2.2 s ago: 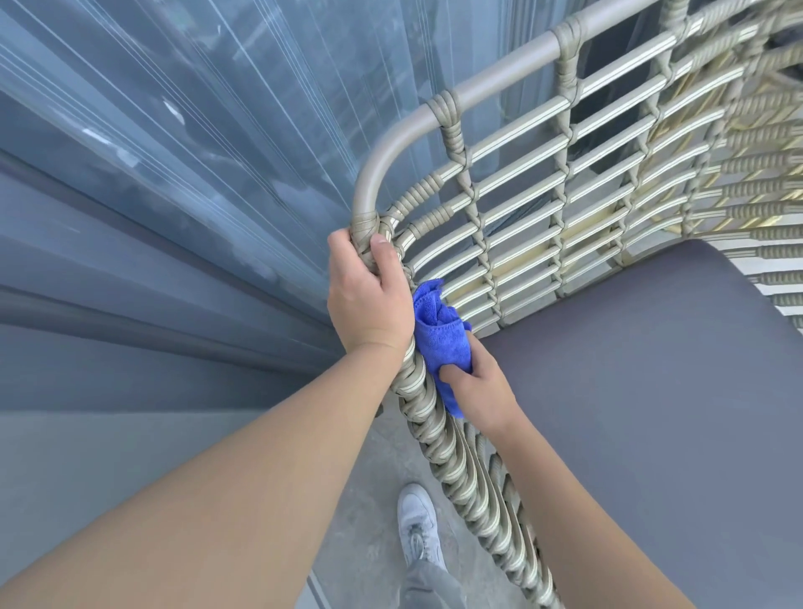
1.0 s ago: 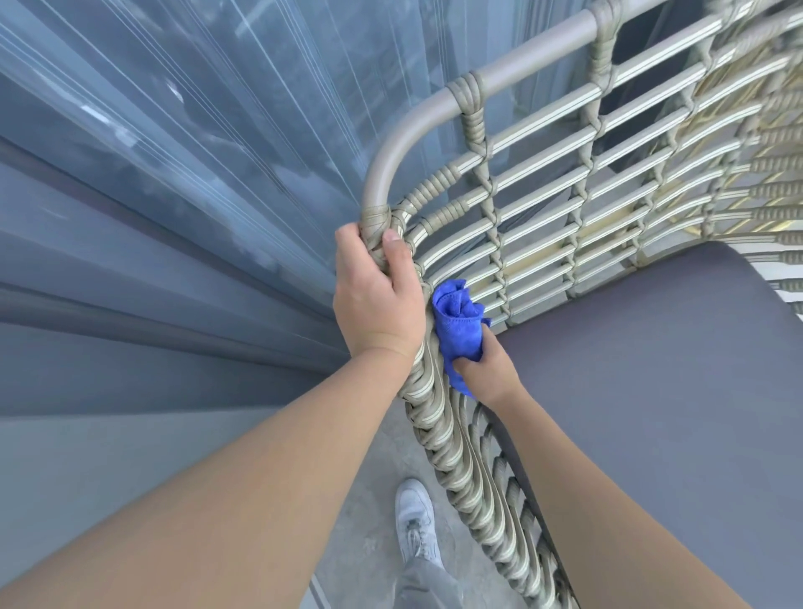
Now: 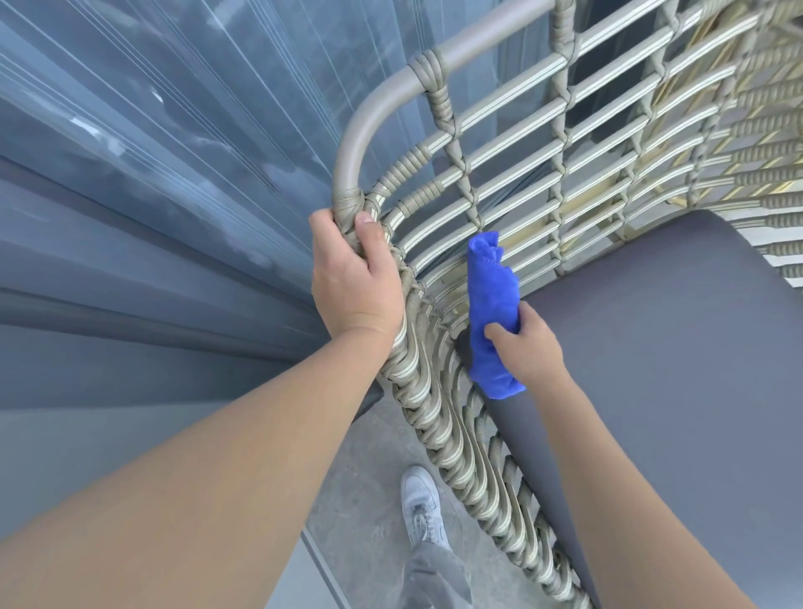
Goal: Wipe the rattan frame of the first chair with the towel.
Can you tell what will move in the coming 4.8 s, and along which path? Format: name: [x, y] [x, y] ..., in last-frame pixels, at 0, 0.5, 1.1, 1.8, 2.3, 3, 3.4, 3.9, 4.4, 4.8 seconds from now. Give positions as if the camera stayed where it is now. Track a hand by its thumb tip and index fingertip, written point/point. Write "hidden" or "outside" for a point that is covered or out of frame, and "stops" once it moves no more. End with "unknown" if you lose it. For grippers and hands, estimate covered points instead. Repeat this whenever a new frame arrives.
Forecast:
blue towel: [493, 311] [454, 339] [462, 388] [475, 375] [455, 362] [466, 392] [478, 430] [464, 379] [497, 435] [515, 495]
left hand: [353, 217]/[353, 227] [356, 216]/[352, 225] [352, 215]/[352, 227] [404, 330]/[393, 320] [400, 334]/[391, 328] stops
right hand: [494, 328]/[506, 331] [461, 360]/[467, 358] [473, 411]/[475, 410] [485, 394]/[491, 388] [471, 381]/[474, 378] [484, 421]/[467, 404] [482, 470]/[479, 446] [476, 408]/[470, 386] [515, 468]/[502, 451] [543, 535]/[528, 519]

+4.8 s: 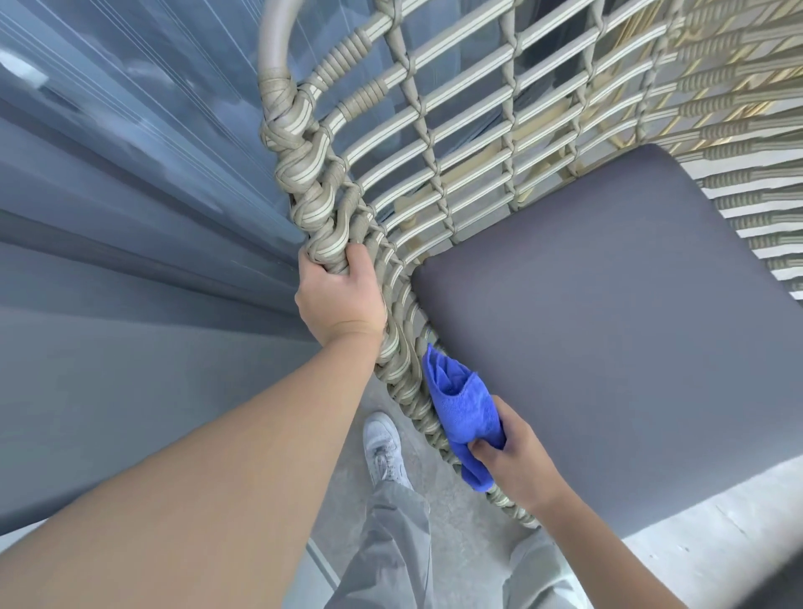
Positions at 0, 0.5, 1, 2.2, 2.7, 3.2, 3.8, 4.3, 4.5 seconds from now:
blue towel: [462, 412] [444, 354] [463, 400] [411, 106] outside [212, 11] outside outside outside
left hand: [341, 246]/[330, 240] [342, 246]/[331, 241] [342, 247]/[330, 242] [352, 250]/[341, 253] [354, 245]/[342, 250] [354, 254]/[346, 262] outside outside outside
right hand: [487, 446]/[473, 431] [469, 382]/[457, 364] [496, 428]/[473, 403] [427, 167]/[425, 133] [260, 10]/outside [256, 28]/outside outside outside outside

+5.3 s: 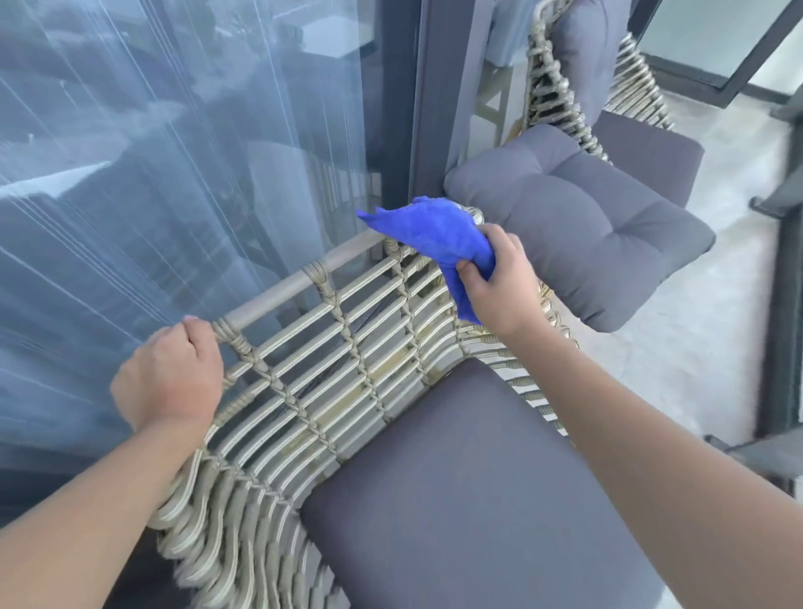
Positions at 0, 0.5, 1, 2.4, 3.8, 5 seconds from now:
blue towel: [445, 241] [461, 321] hidden hidden outside [613, 199]
left hand: [177, 321]/[189, 358] [223, 334]/[221, 337] unknown
right hand: [467, 265]/[467, 242] [481, 359]/[476, 355] unknown

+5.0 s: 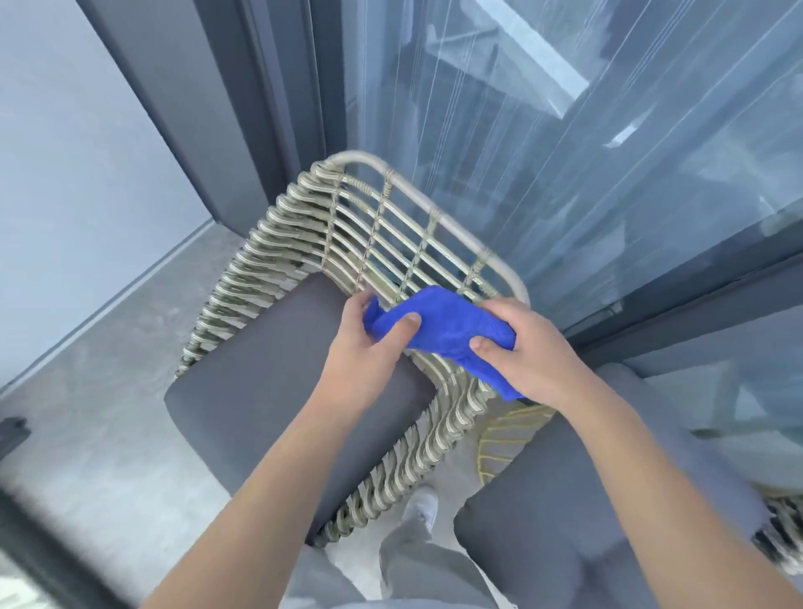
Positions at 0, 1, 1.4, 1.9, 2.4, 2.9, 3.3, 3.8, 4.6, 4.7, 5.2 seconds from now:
blue towel: [443, 326] [441, 351] [445, 364] [443, 393] [439, 408] [411, 357] [433, 387] [427, 417] [417, 449] [409, 438] [431, 401]
left hand: [413, 314]/[385, 289] [425, 400]/[416, 391] [413, 423]/[413, 415] [422, 436]/[424, 435] [425, 438]/[431, 448] [402, 432]/[407, 429] [394, 440]/[399, 436] [399, 452]/[404, 449] [386, 462]/[399, 463] [381, 457]/[394, 463] [381, 457]/[392, 461]
right hand: [475, 338]/[463, 318] [453, 354]/[438, 345] [455, 362]/[440, 357] [446, 389]/[457, 383] [441, 415]/[447, 405] [420, 359]/[409, 349] [438, 382]/[435, 384] [431, 413]/[439, 406] [419, 452]/[423, 438] [412, 437]/[416, 426] [431, 395]/[434, 394]

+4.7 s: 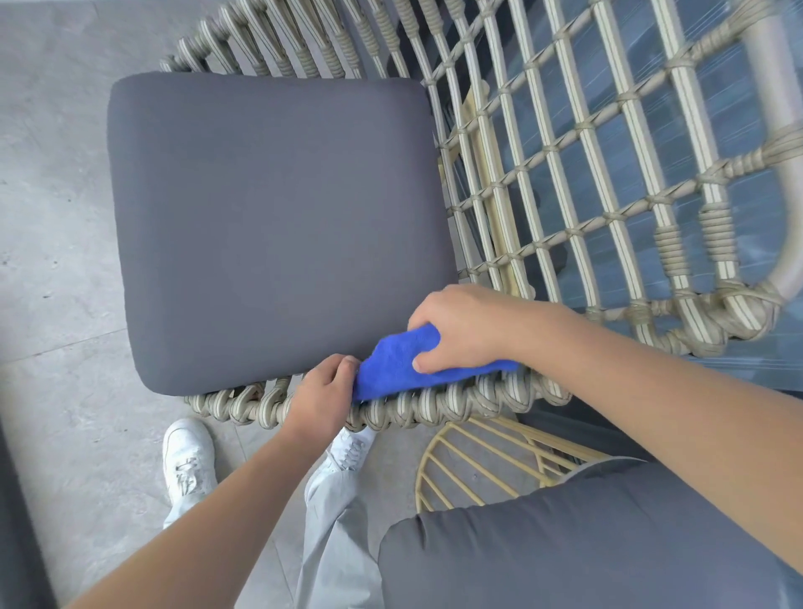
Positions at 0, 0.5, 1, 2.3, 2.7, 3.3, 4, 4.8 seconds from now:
blue towel: [412, 359] [456, 339] [416, 349] [382, 376] [380, 350] [380, 362] [357, 375] [331, 368]
left hand: [351, 359]/[360, 379] [349, 358]/[360, 374] [348, 360]/[361, 368] [342, 369]/[351, 371] [325, 356]/[339, 366] [319, 361]/[331, 370] [311, 359]/[321, 378] [271, 366]/[272, 394]
right hand: [419, 361]/[432, 350] [463, 332]/[468, 334] [422, 337]/[426, 342] [386, 379]/[412, 373] [387, 346]/[399, 345] [386, 363]/[396, 358] [357, 383]/[369, 379] [331, 361]/[340, 359]

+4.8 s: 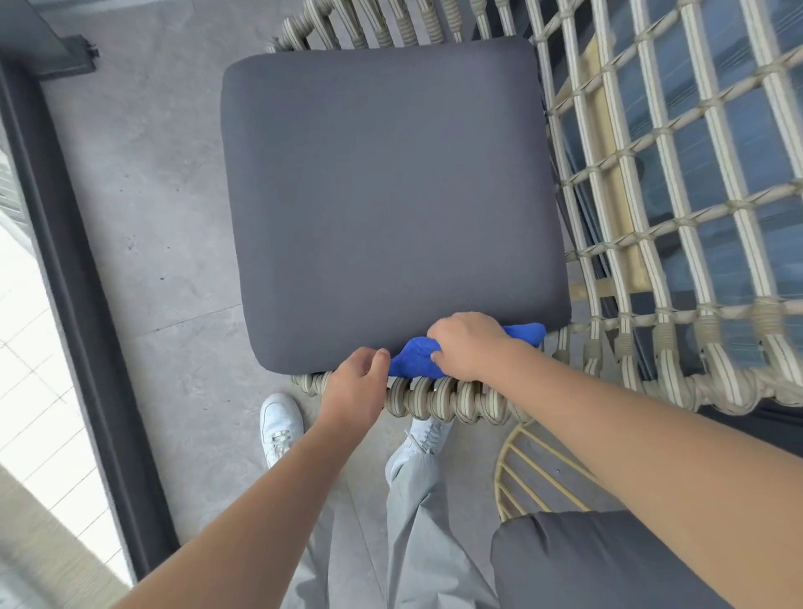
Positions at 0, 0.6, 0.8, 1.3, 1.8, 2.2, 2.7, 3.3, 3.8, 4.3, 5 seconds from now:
blue towel: [433, 355] [426, 363] [426, 368] [416, 372] [379, 367] [377, 371] [372, 408] [462, 355] hidden hidden outside
left hand: [378, 352]/[380, 380] [377, 361]/[383, 364] [378, 364]/[385, 369] [351, 365]/[363, 379] [316, 364]/[326, 371] [330, 379]/[332, 372] [319, 391]/[324, 383] [378, 204]/[343, 218] unknown
right hand: [434, 348]/[442, 347] [427, 370]/[451, 363] [421, 376]/[440, 375] [408, 376]/[421, 382] [346, 369]/[361, 366] [349, 389]/[355, 373] [341, 404]/[356, 401] [416, 326]/[461, 375] unknown

